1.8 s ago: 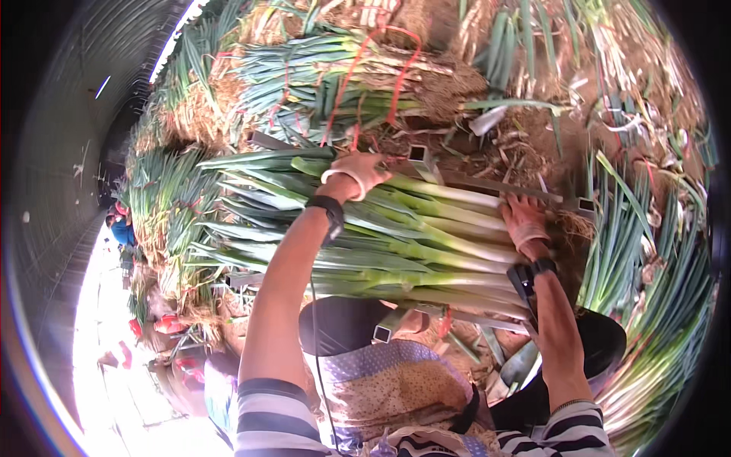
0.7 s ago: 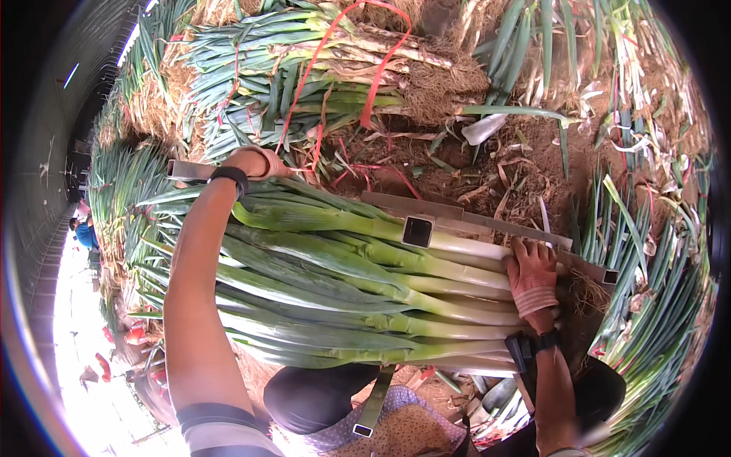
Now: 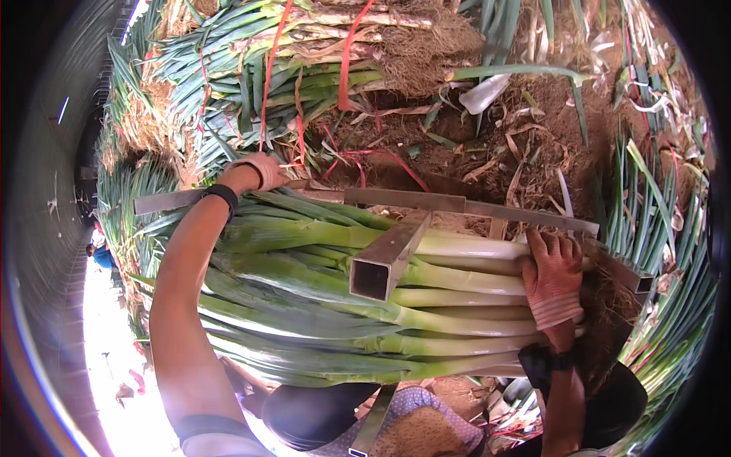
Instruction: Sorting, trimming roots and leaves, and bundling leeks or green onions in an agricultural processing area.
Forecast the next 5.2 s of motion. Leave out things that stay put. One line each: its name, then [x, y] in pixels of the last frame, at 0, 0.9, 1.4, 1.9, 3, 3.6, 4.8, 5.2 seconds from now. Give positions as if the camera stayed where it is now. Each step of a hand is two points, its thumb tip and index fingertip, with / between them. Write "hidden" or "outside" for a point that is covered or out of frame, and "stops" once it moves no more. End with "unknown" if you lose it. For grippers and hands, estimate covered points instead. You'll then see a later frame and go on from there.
left hand: [285, 181]/[275, 178] [270, 183]/[256, 185] [222, 211]/[229, 200] [197, 238]/[171, 198] [351, 282]/[339, 234] [351, 272]/[335, 224] [585, 426]/[599, 377] outside/[599, 451]
right hand: [529, 258]/[535, 231] [526, 249]/[535, 226] [526, 248]/[535, 225] [525, 239]/[534, 221] [537, 260]/[546, 250] [528, 291]/[536, 270] [535, 431]/[546, 428] [586, 385]/[595, 383]

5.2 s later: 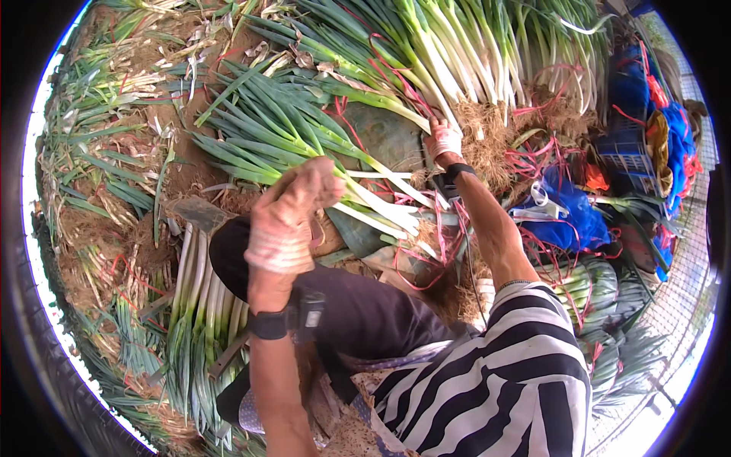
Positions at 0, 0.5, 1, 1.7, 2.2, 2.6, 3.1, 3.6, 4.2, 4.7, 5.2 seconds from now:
leek with broad leaves: [369, 96] [356, 100] [402, 152] [121, 237] [158, 360] [170, 354] [180, 327] [190, 324] hidden hidden hidden
leek with long white stalk: hidden hidden hidden hidden hidden hidden hidden hidden [294, 102] [377, 82] [354, 81]
left hand: [305, 188]/[317, 172] [289, 154]/[306, 158] [350, 151]/[360, 170] [77, 286]/[87, 248] [145, 410]/[146, 395] [161, 382]/[164, 368] [175, 332]/[169, 330] [193, 332]/[188, 329] [160, 345]/[150, 334] [246, 170]/[267, 140] [286, 134]/[301, 132]
right hand: [430, 136]/[433, 122] [419, 161]/[423, 155] [465, 252]/[471, 240] [391, 196]/[382, 173] [217, 225]/[181, 199] [197, 247]/[183, 240] [211, 217]/[208, 216] [221, 216]/[214, 220] [427, 80]/[417, 67] [441, 149]/[448, 137] [417, 160]/[427, 155]

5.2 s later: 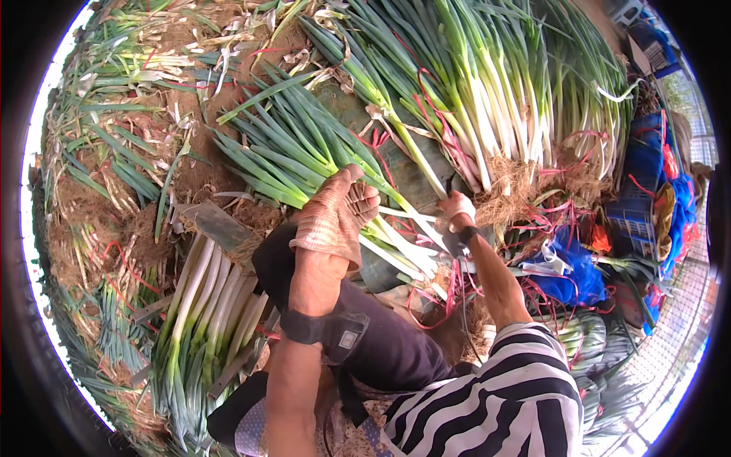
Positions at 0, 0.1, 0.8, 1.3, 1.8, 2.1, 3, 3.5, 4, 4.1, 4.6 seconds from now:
leek with long white stalk: [387, 113] [392, 114] [335, 199] [126, 315] [197, 347] [206, 342] [201, 312] hidden hidden hidden hidden
leek with green leaves: hidden hidden hidden hidden hidden hidden hidden [439, 113] [399, 127] [403, 123] [395, 131]
left hand: [343, 175]/[356, 175] [348, 174]/[358, 176] [290, 183]/[324, 184] [89, 404]/[80, 370] [184, 388]/[188, 386] [186, 389]/[190, 388] [178, 360]/[157, 351] [223, 332]/[215, 311] [246, 368]/[240, 355] [253, 364]/[249, 351] [263, 370]/[258, 354]
right hand: [438, 203]/[447, 199] [440, 201]/[450, 198] [486, 373]/[480, 338] [345, 270]/[316, 245] [232, 265]/[225, 257] [254, 244]/[248, 239] [466, 184]/[462, 173] [462, 193]/[466, 180] [435, 203]/[444, 198] [425, 203]/[437, 194] [429, 225]/[427, 227]

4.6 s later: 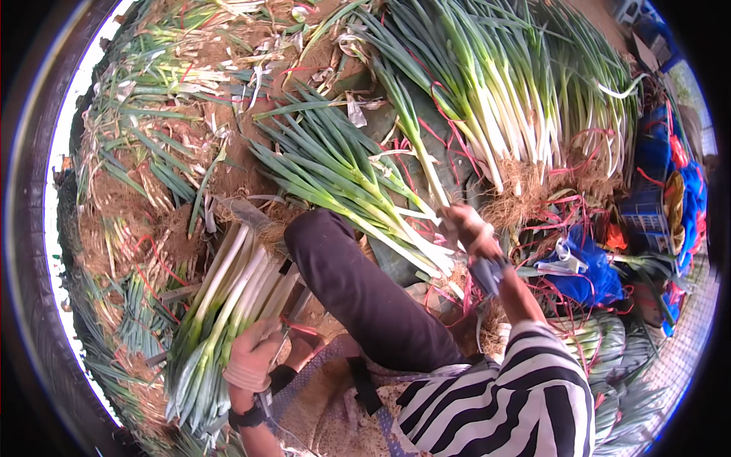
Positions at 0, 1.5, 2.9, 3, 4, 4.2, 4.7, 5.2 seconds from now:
leek with green leaves: [412, 134] [228, 307] hidden hidden hidden hidden hidden hidden
slender leek: hidden hidden [477, 121] [480, 119] [443, 97] [400, 127] [388, 167] [388, 167]
thick leek: hidden hidden hidden hidden hidden [476, 111] [462, 111] [445, 111]
left hand: [280, 336]/[278, 322] [202, 335]/[189, 333] [375, 231]/[389, 216] [374, 231]/[388, 215] [374, 235]/[376, 207] [373, 224]/[373, 200] [370, 234]/[375, 213] [356, 202]/[366, 186]
right hand: [445, 218]/[444, 220] [270, 222]/[267, 224] [508, 193]/[512, 186] [506, 187]/[512, 179] [441, 219]/[439, 203] [446, 256]/[451, 241] [485, 180]/[496, 171] [487, 211]/[482, 210]

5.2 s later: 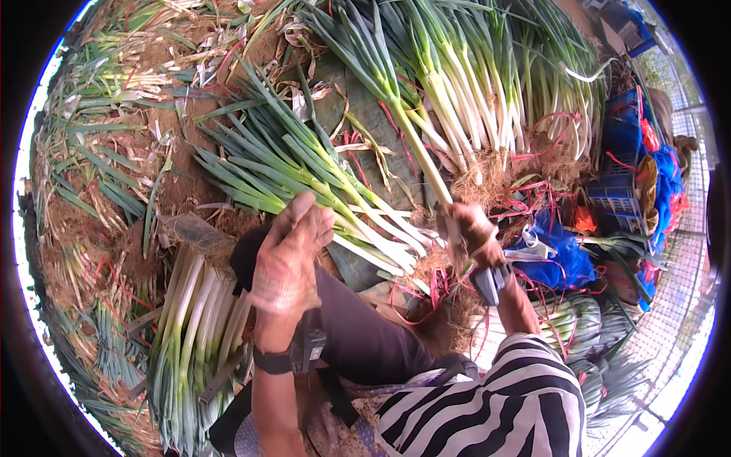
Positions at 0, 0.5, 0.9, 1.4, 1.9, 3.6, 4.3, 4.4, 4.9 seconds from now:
thick leek: [395, 107] [316, 221] [115, 326] [198, 401] [215, 382] [204, 396] [195, 402] [197, 400] [196, 425]
left hand: [298, 223]/[309, 199] [260, 184]/[328, 175] [108, 438]/[94, 414] [195, 394]/[200, 386] [216, 380]/[221, 377] [230, 363]/[232, 365] [246, 371]/[240, 368] [246, 365]/[239, 367] [222, 427]/[226, 414]
right hand: [446, 210]/[441, 208] [509, 398]/[471, 377] [287, 309]/[259, 284] [240, 284]/[231, 273] [261, 263]/[260, 258] [256, 312]/[236, 297] [253, 313]/[242, 305] [257, 313]/[247, 304] [266, 311]/[246, 299]

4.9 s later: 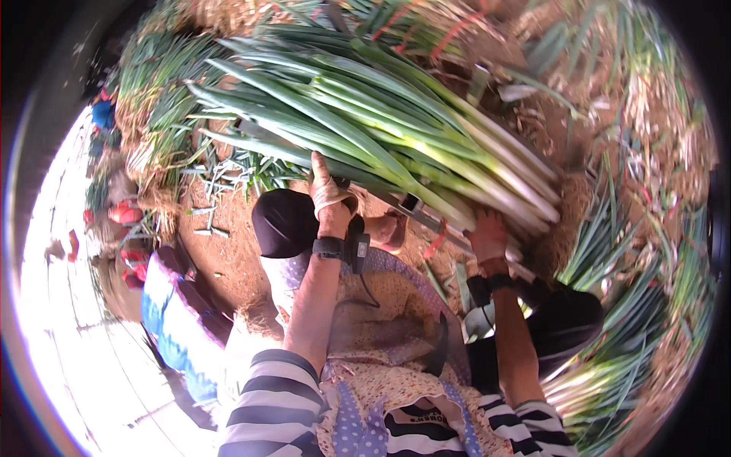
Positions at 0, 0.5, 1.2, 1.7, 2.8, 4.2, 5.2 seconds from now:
thick leek: [394, 175] [411, 161] hidden hidden hidden hidden hidden
left hand: [315, 153]/[325, 155] [326, 95]/[274, 114] [422, 186]/[422, 182] [438, 186]/[432, 175] [439, 189]/[435, 179] [439, 189]/[432, 182] [438, 168]/[424, 164]
right hand: [464, 234]/[478, 214] [473, 235]/[487, 212] [472, 233]/[483, 212] [471, 235]/[482, 213] [500, 231]/[508, 215] [489, 206]/[495, 199] [483, 215]/[488, 208]

